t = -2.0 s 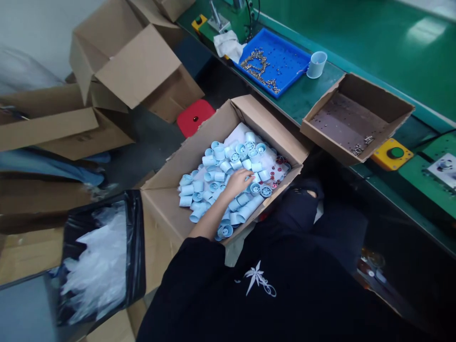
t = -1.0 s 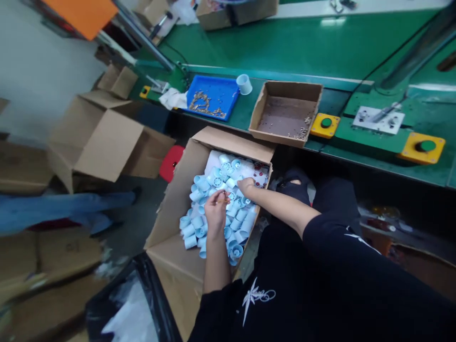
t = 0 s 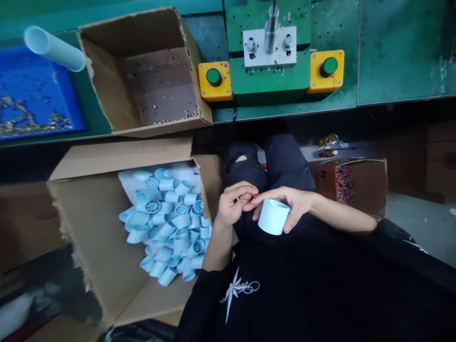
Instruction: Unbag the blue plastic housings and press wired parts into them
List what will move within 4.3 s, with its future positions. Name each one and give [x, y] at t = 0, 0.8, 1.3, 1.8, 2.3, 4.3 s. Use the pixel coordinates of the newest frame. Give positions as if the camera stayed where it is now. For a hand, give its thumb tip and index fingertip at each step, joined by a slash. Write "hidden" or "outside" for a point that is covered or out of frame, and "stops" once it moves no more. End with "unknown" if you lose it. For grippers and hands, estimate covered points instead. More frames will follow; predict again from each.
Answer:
light blue plastic housing: [274, 217] [277, 197] [287, 205] [287, 196] [280, 214] hidden
small part with orange wires: [242, 199] [258, 187] [257, 194] [260, 192] [265, 194] [262, 201]
left hand: [249, 195]/[257, 195] [266, 190]/[268, 180] [265, 200]/[263, 204] [256, 188]/[263, 186] [266, 191]/[266, 188] [258, 210]/[256, 210]
right hand: [292, 240]/[251, 207] [284, 211]/[260, 189] [302, 221]/[267, 202] [297, 207]/[277, 192] [293, 221]/[263, 207] unknown

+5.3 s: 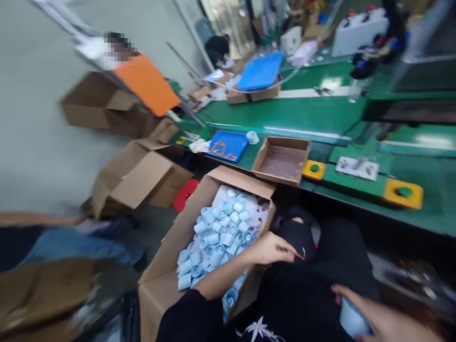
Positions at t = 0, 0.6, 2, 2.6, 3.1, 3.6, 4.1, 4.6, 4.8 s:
light blue plastic housing: [354, 318] [350, 239] [338, 250] [349, 265] [358, 245] [357, 231] [349, 242] [344, 243] [343, 245]
small part with orange wires: [298, 253] [323, 251] [317, 243] [310, 251] [316, 256] [333, 259] [331, 263] [324, 255] [322, 253]
left hand: [296, 256]/[295, 251] [324, 263]/[326, 248] [317, 244]/[320, 238] [311, 253]/[312, 252] [312, 258]/[312, 262] [329, 266]/[327, 266] [333, 273]/[335, 261] unknown
right hand: [350, 326]/[327, 280] [339, 253]/[350, 225] [328, 253]/[335, 239] [339, 260]/[335, 265] [339, 259]/[335, 257] [337, 239]/[333, 238] [338, 252]/[342, 229] [334, 252]/[336, 234] [333, 256]/[336, 235]

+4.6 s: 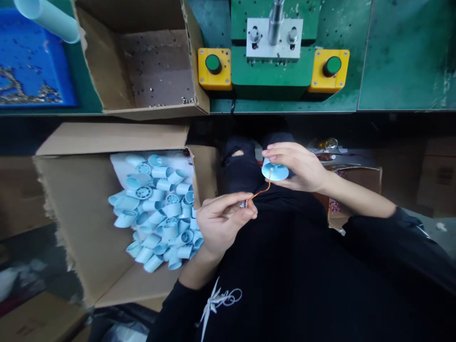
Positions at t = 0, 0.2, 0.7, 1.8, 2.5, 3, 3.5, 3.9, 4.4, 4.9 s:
light blue plastic housing: [275, 169] [274, 173] [272, 175] [269, 177] [272, 168] [274, 174] [306, 138] [309, 23] outside outside
small part with orange wires: [255, 197] [253, 193] [255, 193] [262, 176] hidden hidden [301, 140] [303, 33] outside outside
right hand: [268, 182]/[264, 164] [268, 186]/[264, 166] [266, 189]/[261, 170] [266, 191]/[258, 172] [262, 178]/[261, 156] [264, 179]/[261, 166] [295, 159]/[299, 119] [277, 71]/outside [256, 6]/outside [267, 17]/outside

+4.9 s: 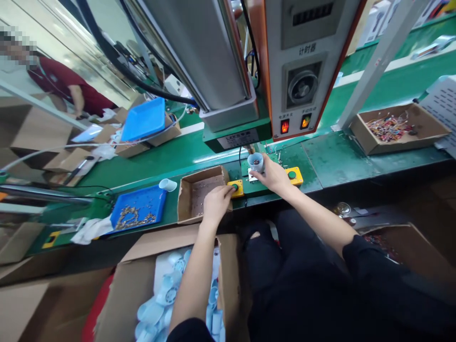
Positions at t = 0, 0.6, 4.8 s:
left hand: [230, 189]/[233, 190] [239, 170]/[241, 169] [230, 272]/[238, 269]
right hand: [252, 171]/[258, 155] [287, 179]/[288, 176] unknown

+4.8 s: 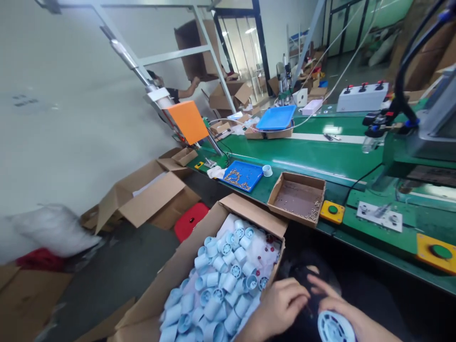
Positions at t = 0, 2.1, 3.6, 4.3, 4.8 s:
small part with orange wires: [308, 308] hidden [398, 315] outside [392, 328]

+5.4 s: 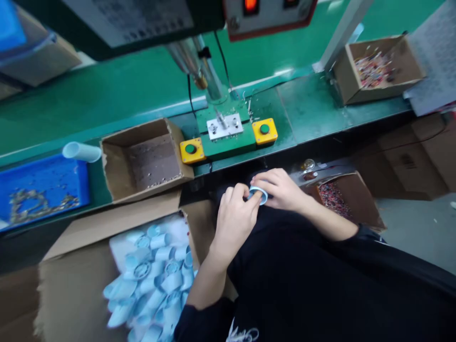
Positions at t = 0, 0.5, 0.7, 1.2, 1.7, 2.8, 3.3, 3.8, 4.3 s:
light blue plastic housing: [258, 195] [254, 196] [255, 205] [252, 204] [249, 202] [206, 114] [204, 110] [213, 107] [216, 110]
small part with orange wires: [253, 195] [253, 199] [253, 200] [252, 204] hidden [211, 115] [208, 110] [212, 110] [216, 109]
left hand: [256, 197]/[258, 194] [259, 193]/[250, 185] [264, 198]/[250, 175] [255, 197]/[251, 181] [255, 195]/[245, 181] unknown
right hand: [254, 198]/[248, 185] [251, 200]/[248, 185] [250, 210]/[246, 194] [250, 209]/[244, 199] [251, 206]/[240, 198] [197, 123]/[201, 96] [198, 120]/[199, 107] [201, 120]/[212, 97] [202, 120]/[215, 99]

